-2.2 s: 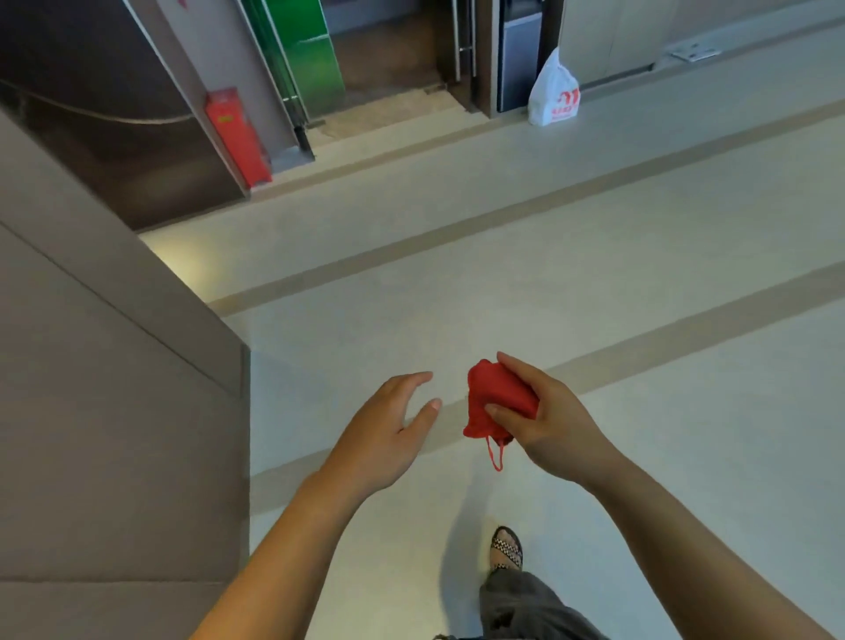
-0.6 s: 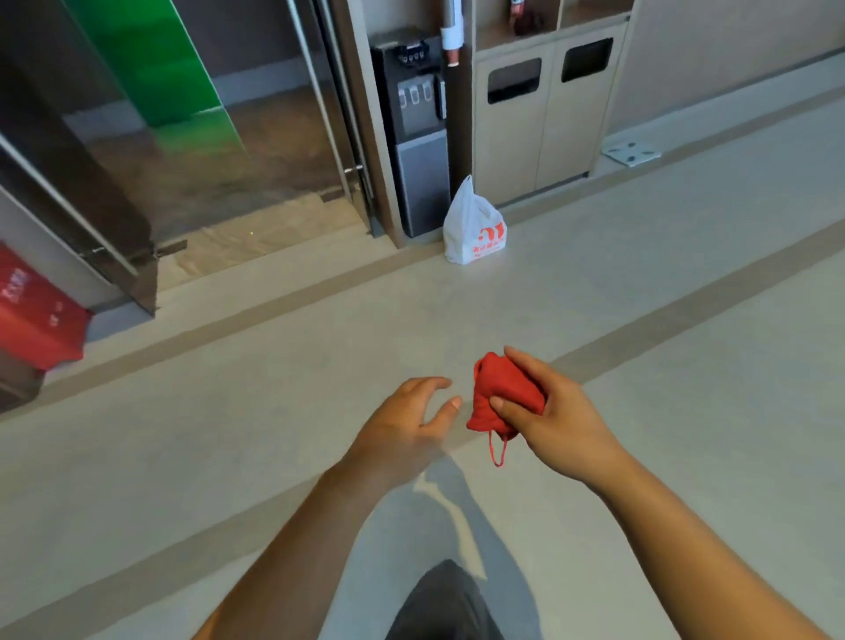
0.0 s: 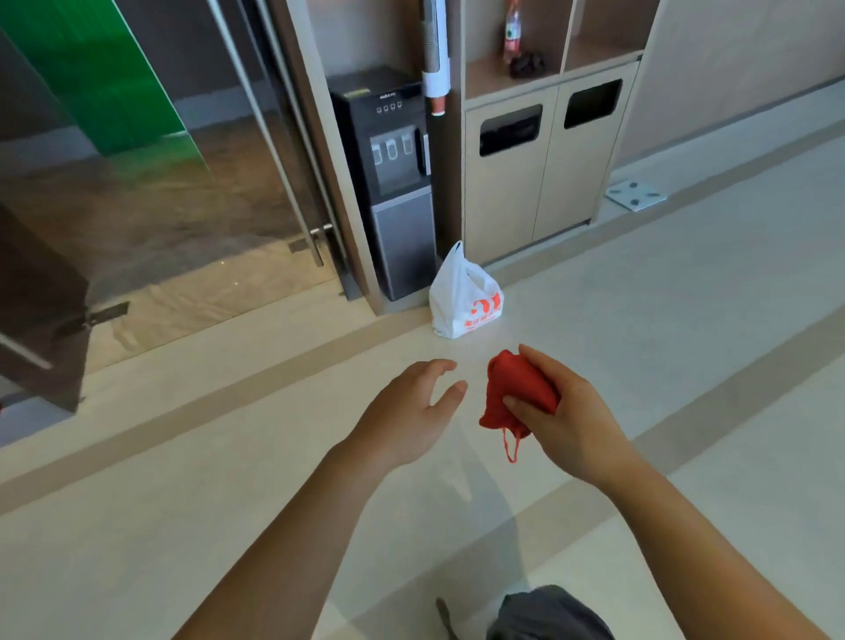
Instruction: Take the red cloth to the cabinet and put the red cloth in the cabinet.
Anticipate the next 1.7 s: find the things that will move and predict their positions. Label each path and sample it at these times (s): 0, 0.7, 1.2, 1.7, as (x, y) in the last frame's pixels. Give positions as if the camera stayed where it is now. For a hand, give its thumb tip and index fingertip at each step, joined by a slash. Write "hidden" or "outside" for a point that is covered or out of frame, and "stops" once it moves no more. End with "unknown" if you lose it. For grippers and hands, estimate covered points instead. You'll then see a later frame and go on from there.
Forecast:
red cloth: (516, 392) (500, 145) (501, 74) (500, 60)
left hand: (463, 379)/(459, 357) (479, 133)/(476, 137) (484, 60)/(484, 64) (489, 58)/(487, 61)
right hand: (507, 393)/(519, 341) (496, 149)/(495, 125) (497, 74)/(497, 61) (498, 61)/(494, 51)

